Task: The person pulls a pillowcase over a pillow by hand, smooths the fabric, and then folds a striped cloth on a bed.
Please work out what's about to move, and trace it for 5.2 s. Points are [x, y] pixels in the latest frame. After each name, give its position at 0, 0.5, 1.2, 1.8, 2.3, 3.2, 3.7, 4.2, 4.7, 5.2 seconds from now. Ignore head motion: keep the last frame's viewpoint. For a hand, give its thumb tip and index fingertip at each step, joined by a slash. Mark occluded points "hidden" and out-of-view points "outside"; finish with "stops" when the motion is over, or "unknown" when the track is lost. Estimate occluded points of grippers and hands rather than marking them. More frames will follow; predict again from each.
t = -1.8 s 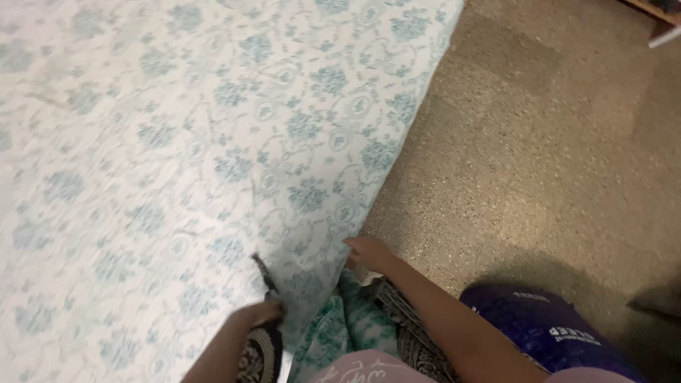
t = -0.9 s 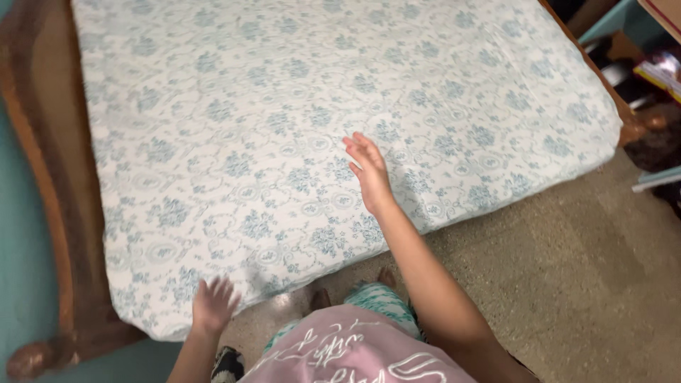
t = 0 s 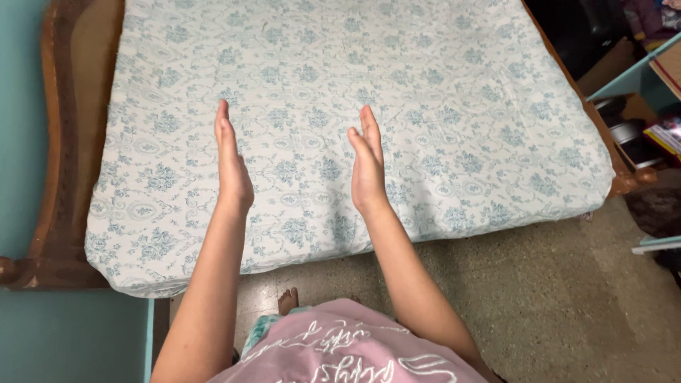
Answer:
left hand: [224, 119]/[222, 101] [281, 103]/[249, 78] [293, 100]/[272, 64] [299, 106]/[275, 71] [314, 124]/[290, 89] [336, 170]/[314, 138] [377, 166]/[361, 131] [366, 161]/[349, 126] [275, 213]/[244, 192] [156, 313]/[99, 311]
right hand: [351, 130]/[366, 106] [326, 104]/[352, 58] [340, 92]/[359, 46] [359, 99]/[377, 58] [379, 115]/[397, 77] [398, 147]/[419, 114] [457, 154]/[483, 126] [447, 157]/[469, 129] [345, 165]/[350, 141] [219, 237]/[211, 206]

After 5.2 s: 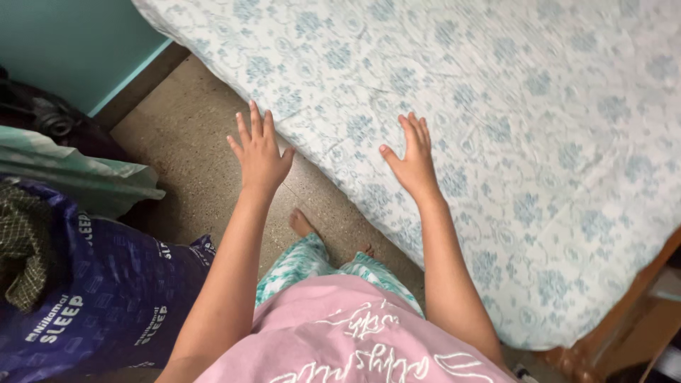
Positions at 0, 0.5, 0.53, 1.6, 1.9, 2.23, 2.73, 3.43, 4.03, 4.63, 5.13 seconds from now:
left hand: [293, 149]/[267, 111] [183, 107]/[129, 68] [177, 105]/[121, 65] outside outside outside outside outside outside outside [182, 2]/[184, 12]
right hand: [381, 147]/[401, 116] [235, 100]/[238, 54] [227, 96]/[229, 48] outside outside outside outside outside outside outside [298, 34]/[300, 40]

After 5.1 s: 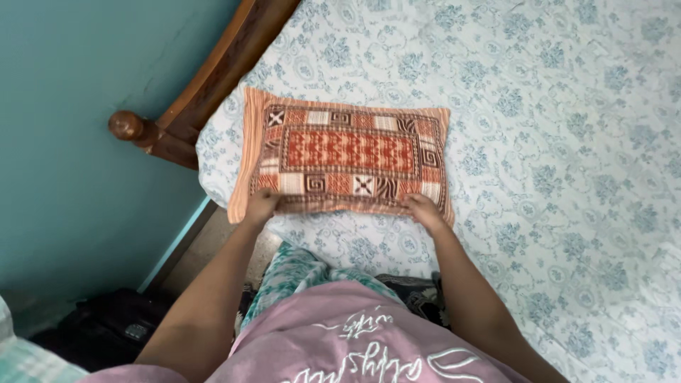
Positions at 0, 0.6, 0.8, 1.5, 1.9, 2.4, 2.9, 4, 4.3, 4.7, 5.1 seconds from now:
orange striped patterned pillowcase: [346, 155] [354, 165] [354, 166] [348, 156] [343, 120] [359, 70] [342, 159] [313, 126] [319, 130] [315, 124] [312, 119]
brown patterned pillow: hidden hidden hidden hidden [285, 120] [338, 134] [329, 90] [339, 103] [343, 94] stops
left hand: [278, 196]/[279, 202] [263, 202]/[257, 202] [269, 196]/[263, 187] [278, 149]/[291, 154] [327, 123]/[347, 127] [410, 76]/[399, 93] [430, 97]/[412, 88] [415, 183]/[414, 153] [431, 137]/[420, 142] [430, 145]/[421, 146] [428, 149]/[416, 142]
right hand: [405, 199]/[402, 198] [361, 200]/[363, 208] [363, 206]/[362, 216] [353, 198]/[351, 200] [338, 173]/[356, 157] [435, 124]/[429, 114] [411, 151]/[414, 144] [460, 166]/[470, 161] [444, 169]/[457, 162] [419, 176]/[426, 167] [412, 171]/[419, 163]

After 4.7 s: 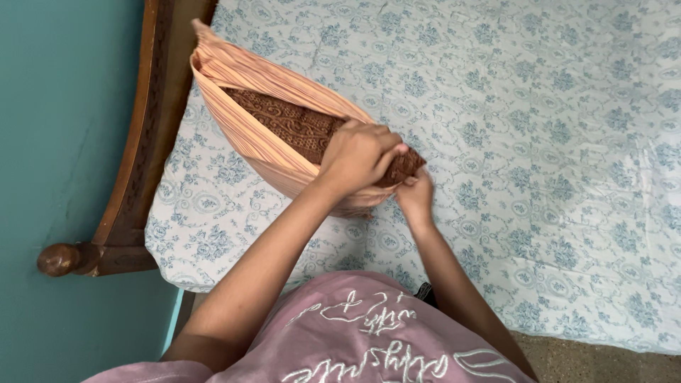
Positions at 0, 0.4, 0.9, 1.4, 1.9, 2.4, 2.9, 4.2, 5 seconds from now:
orange striped patterned pillowcase: [282, 165] [277, 161] [285, 140] [303, 160] [318, 163] [315, 179] [327, 184] [314, 173] [325, 191]
brown patterned pillow: [306, 130] [301, 130] [316, 91] [333, 112] [365, 122] [399, 154] [402, 146] [381, 146] [366, 134]
left hand: [404, 147]/[395, 150] [403, 151]/[388, 148] [368, 116]/[370, 95] [269, 59]/[248, 32] [276, 87]/[262, 52] [300, 100]/[274, 84] [284, 92]/[280, 88] [340, 176]/[347, 205] [448, 208]/[445, 161]
right hand: [396, 176]/[399, 166] [387, 174]/[390, 164] [371, 131]/[383, 104] [370, 145]/[378, 130] [391, 153]/[402, 130] [306, 114]/[320, 97] [315, 134]/[338, 100] [363, 104]/[394, 89] [372, 205]/[378, 175]

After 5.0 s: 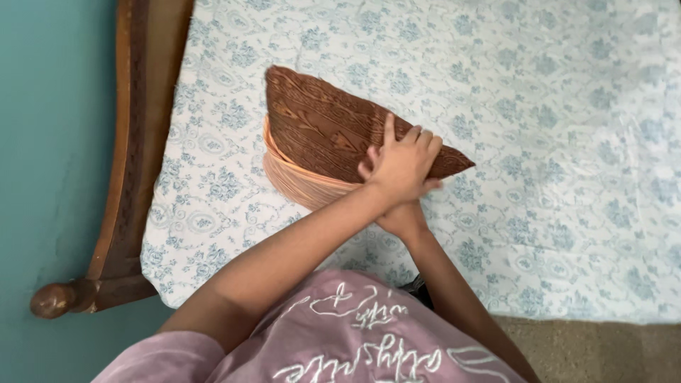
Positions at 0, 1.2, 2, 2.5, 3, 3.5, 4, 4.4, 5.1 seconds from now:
orange striped patterned pillowcase: [314, 188] [319, 197] [335, 202] [339, 209] [294, 193] [326, 196] [324, 186] [324, 190] [315, 204]
brown patterned pillow: [346, 128] [246, 142] [260, 150] [276, 154] [317, 135] [317, 123] [351, 107] [359, 132] [362, 151]
left hand: [435, 188]/[427, 143] [345, 126]/[318, 117] [351, 157]/[336, 149] [377, 159]/[353, 147] [411, 139]/[401, 133] [359, 67]/[363, 72] [270, 67]/[239, 39] [283, 102]/[293, 112] [272, 140]/[273, 143]
right hand: [361, 196]/[363, 165] [353, 144]/[354, 154] [367, 165]/[363, 170] [371, 175]/[367, 177] [432, 128]/[424, 127] [349, 126]/[361, 93] [389, 111]/[400, 109] [395, 142]/[415, 133] [255, 131]/[277, 122]

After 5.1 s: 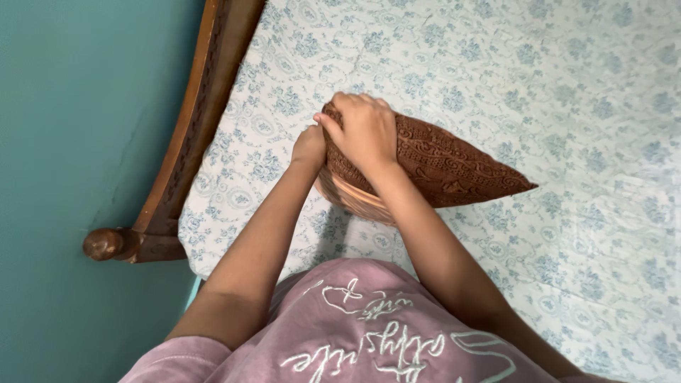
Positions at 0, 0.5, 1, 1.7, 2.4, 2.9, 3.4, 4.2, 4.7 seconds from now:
orange striped patterned pillowcase: [349, 200] [356, 206] [367, 214] [352, 215] [348, 197] [345, 198] [344, 205] [366, 215] [375, 218]
brown patterned pillow: [415, 157] [424, 194] [432, 201] [399, 171] [296, 98] [298, 108] [270, 133] [305, 144] [333, 124]
left hand: [322, 130]/[322, 133] [332, 160]/[333, 151] [345, 173]/[348, 158] [305, 183]/[300, 174] [373, 155]/[362, 94] [371, 130]/[361, 108] [345, 145]/[333, 139] [435, 174]/[426, 141] [443, 110]/[428, 76]
right hand: [316, 119]/[338, 114] [402, 140]/[408, 148] [448, 149]/[451, 159] [490, 149]/[500, 147] [370, 144]/[378, 138] [370, 158]/[373, 167] [368, 178]/[382, 172] [404, 175]/[403, 178] [438, 102]/[439, 90]

